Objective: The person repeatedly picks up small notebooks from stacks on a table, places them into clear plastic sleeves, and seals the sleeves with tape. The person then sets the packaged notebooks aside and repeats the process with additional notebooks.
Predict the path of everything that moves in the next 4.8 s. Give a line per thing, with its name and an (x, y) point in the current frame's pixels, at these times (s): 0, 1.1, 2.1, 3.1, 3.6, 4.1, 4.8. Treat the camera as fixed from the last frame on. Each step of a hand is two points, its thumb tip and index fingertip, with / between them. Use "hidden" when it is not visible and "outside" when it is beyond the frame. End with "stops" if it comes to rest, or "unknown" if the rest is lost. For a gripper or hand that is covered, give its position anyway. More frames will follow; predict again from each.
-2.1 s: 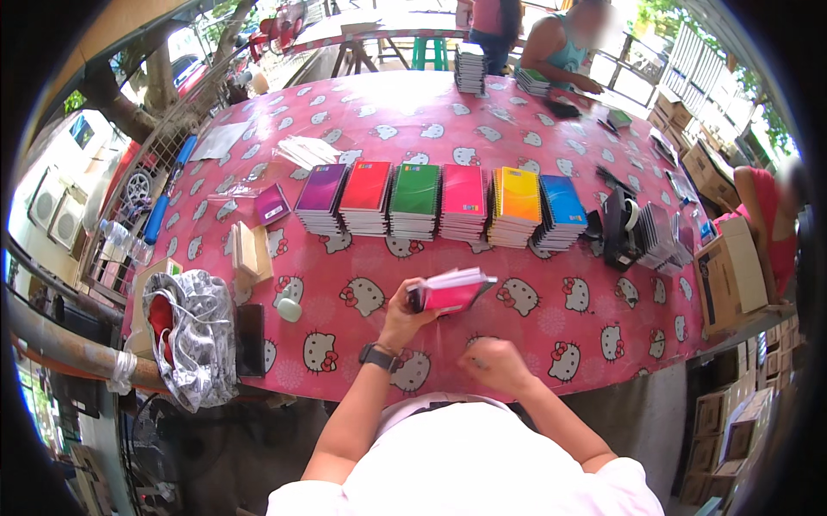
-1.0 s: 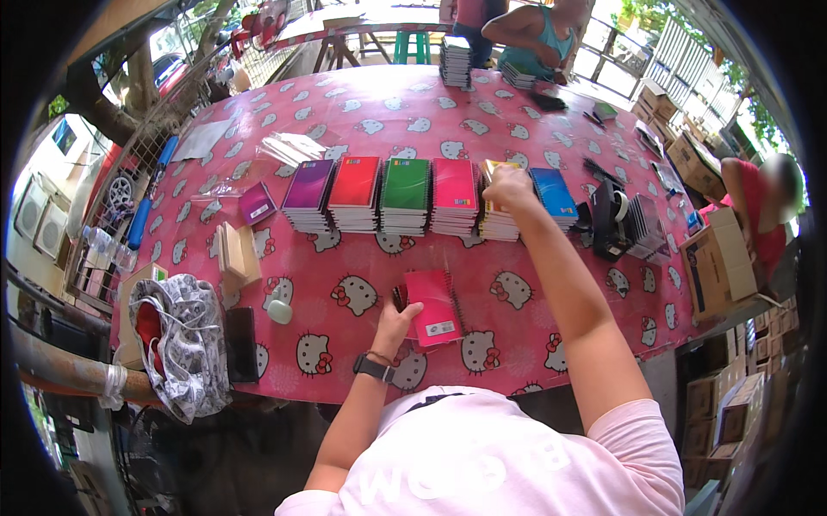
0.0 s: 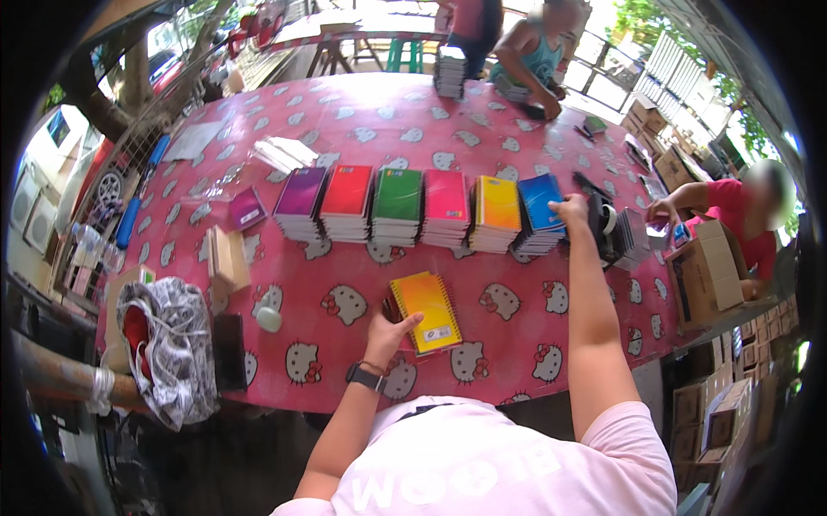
bundle of small spiral notebooks: (423, 317) (437, 311) (463, 322) (444, 311) (457, 308) (465, 300) (468, 309)
blue spiral notebook: (543, 201) (442, 332) hidden (451, 307) (461, 305) (467, 296) (468, 307)
clear plastic wrapping sheet: (421, 338) (421, 338) (421, 338) (421, 338) (507, 312) (494, 295) (471, 306)
left hand: (416, 315)/(393, 304) (437, 341)/(421, 285) (469, 340)/(455, 301) (451, 296)/(437, 306) (463, 294)/(435, 300) (446, 296)/(449, 297) (416, 357)/(419, 342)
right hand: (542, 200)/(552, 197) (437, 342)/(446, 290) (486, 345)/(482, 295) (517, 343)/(503, 301) (529, 308)/(532, 303) (457, 332)/(460, 307) unknown

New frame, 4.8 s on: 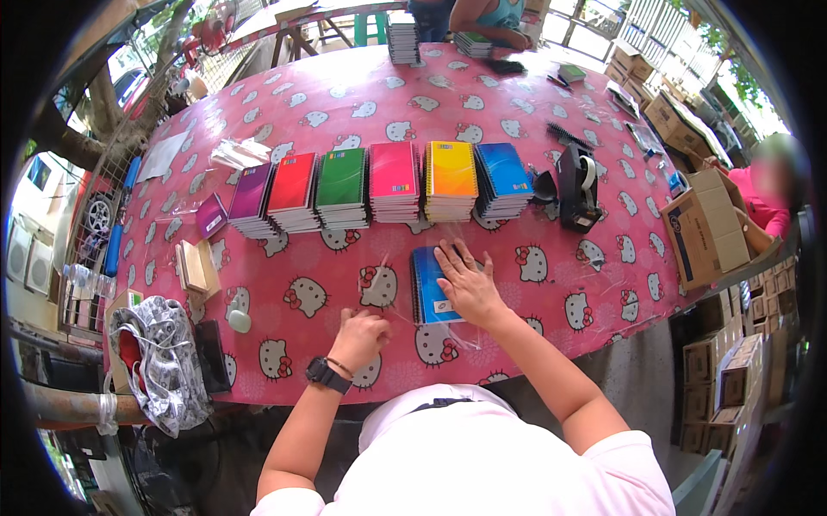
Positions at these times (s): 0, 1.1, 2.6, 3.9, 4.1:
clear plastic wrapping sheet: (433, 286) (446, 278) (415, 277) (433, 284) (430, 283)
left hand: (389, 341)/(391, 324) (428, 281)/(411, 254) (380, 300)/(359, 272) (411, 307)/(409, 291) (403, 326)/(404, 312)

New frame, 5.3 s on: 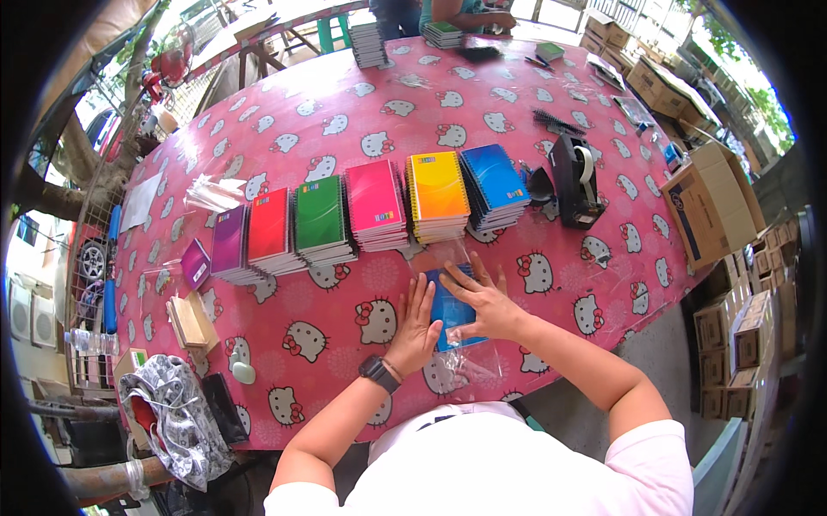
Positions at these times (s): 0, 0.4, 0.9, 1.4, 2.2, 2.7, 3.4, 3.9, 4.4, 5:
bundle of small spiral notebooks: (454, 308) (454, 308) (454, 308) (454, 308) (454, 308) (454, 308) (454, 308) (454, 308) (450, 319) (437, 336)
blue spiral notebook: (454, 307) (454, 307) (454, 307) (454, 307) (454, 307) (454, 307) (454, 307) (454, 307) (448, 306) (437, 313)
clear plastic wrapping sheet: (454, 312) (456, 311) (454, 311) (450, 310) (450, 309) (451, 312) (459, 310) (457, 317) (453, 332) (439, 330)
piece of clear tape: hidden hidden hidden hidden hidden hidden (585, 216) (442, 276) hidden hidden
left hand: (442, 321)/(432, 282) (435, 323)/(420, 285) (436, 324)/(426, 287) (439, 325)/(414, 285) (453, 320)/(443, 281) (455, 318)/(445, 276) (456, 314)/(445, 272) (463, 316)/(426, 252) (428, 352)/(409, 307) (447, 370)/(411, 304)
right hand: (451, 341)/(444, 278) (463, 333)/(453, 292) (465, 315)/(471, 274) (462, 327)/(451, 285) (448, 339)/(437, 264) (521, 326)/(518, 326) (588, 212)/(597, 208) (443, 292)/(460, 264) (485, 327)/(480, 293) (455, 359)/(460, 289)

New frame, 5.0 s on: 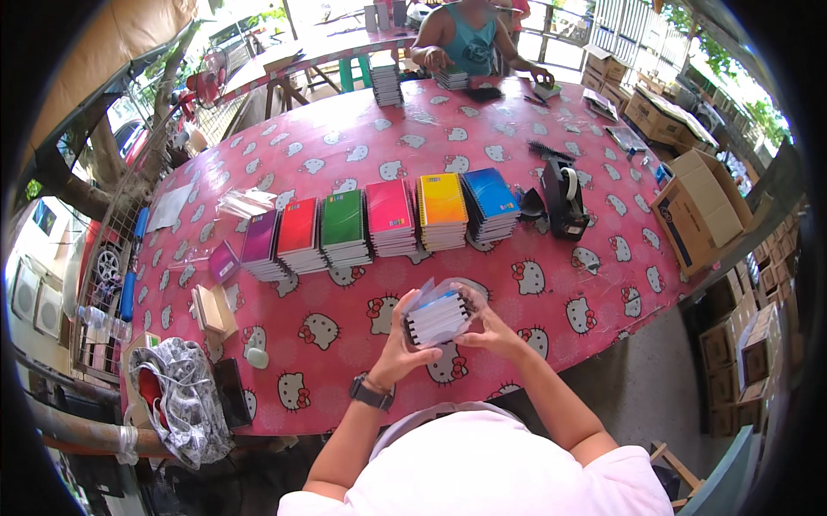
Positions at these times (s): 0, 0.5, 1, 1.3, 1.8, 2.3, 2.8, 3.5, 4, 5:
piece of clear tape: hidden hidden hidden hidden hidden (568, 207) (482, 244) hidden hidden hidden
left hand: (445, 349)/(415, 293) (440, 344)/(420, 298) (404, 361)/(421, 328) (417, 362)/(433, 323) (414, 362)/(436, 318) (421, 365)/(436, 321) (422, 366)/(442, 322) (430, 351)/(433, 312) (440, 339)/(403, 286) (441, 345)/(428, 316)
right hand: (452, 341)/(458, 283) (471, 344)/(473, 295) (474, 354)/(440, 336) (472, 361)/(435, 341) (461, 273)/(452, 274) (573, 207)/(578, 210) (494, 244)/(496, 252) (469, 335)/(472, 314) (438, 296)/(435, 300) (433, 307)/(435, 302)

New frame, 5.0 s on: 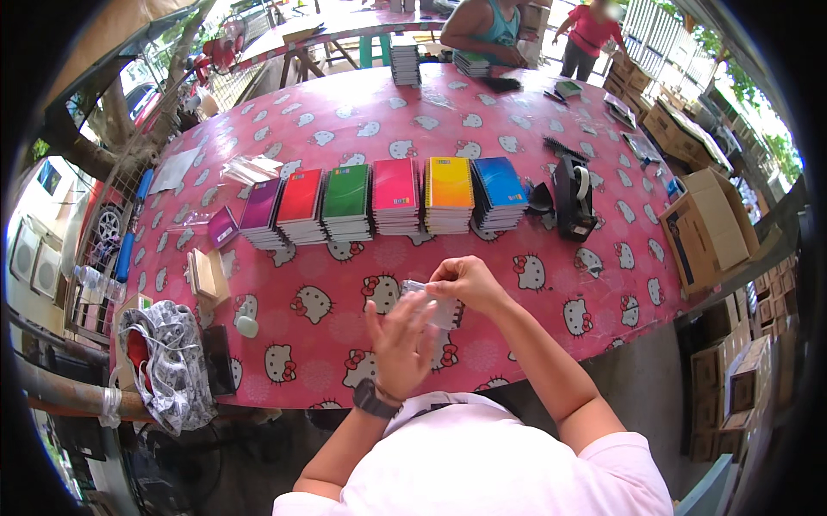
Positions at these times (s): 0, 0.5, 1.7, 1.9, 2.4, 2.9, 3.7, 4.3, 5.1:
bundle of small spiral notebooks: (432, 307) (429, 307) (430, 300) (430, 300) (451, 302) (438, 312) (435, 304) (438, 294) (432, 300)
clear plastic wrapping sheet: (432, 303) (430, 305) (430, 297) (430, 300) (455, 292) (438, 309) (435, 297) (437, 282) (432, 290)
left hand: (434, 326)/(424, 295) (450, 341)/(442, 292) (445, 337)/(411, 275) (420, 335)/(400, 266) (431, 337)/(407, 264) (443, 349)/(399, 274) (387, 323)/(395, 300) (407, 340)/(445, 306) (404, 342)/(438, 309)
right hand: (430, 286)/(433, 281) (588, 203)/(591, 210) (444, 275)/(452, 273) (504, 282)/(507, 284) (454, 334)/(451, 293) (444, 346)/(449, 282) (488, 324)/(467, 310) (475, 342)/(439, 324) (576, 218)/(577, 222)

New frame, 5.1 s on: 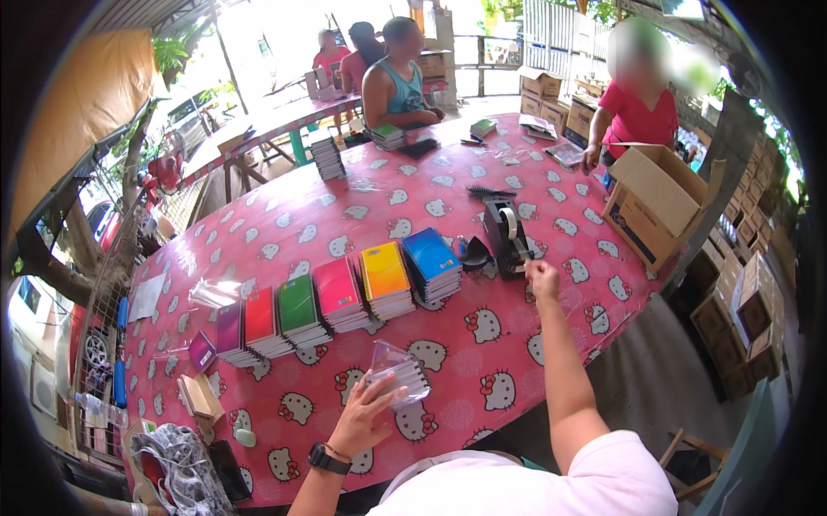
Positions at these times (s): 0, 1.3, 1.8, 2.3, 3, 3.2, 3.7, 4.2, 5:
clear plastic wrapping sheet: (397, 374) (402, 366) (402, 371) (400, 376) (407, 389) (405, 390) (406, 385) stops
left hand: (387, 424)/(406, 390) (411, 396)/(408, 382) (404, 394)/(394, 384) (388, 371)/(381, 354) (407, 408)/(402, 372) (402, 399)/(402, 384) (391, 389)/(364, 365) (432, 416)/(419, 380) (428, 422)/(419, 378)
right hand: (524, 259)/(526, 263) (420, 393)/(420, 384) (413, 355)/(418, 335) (396, 373)/(392, 360) (423, 407)/(407, 382) (409, 401)/(407, 386) (404, 376)/(407, 366) (534, 241)/(540, 241) (403, 377)/(417, 360)

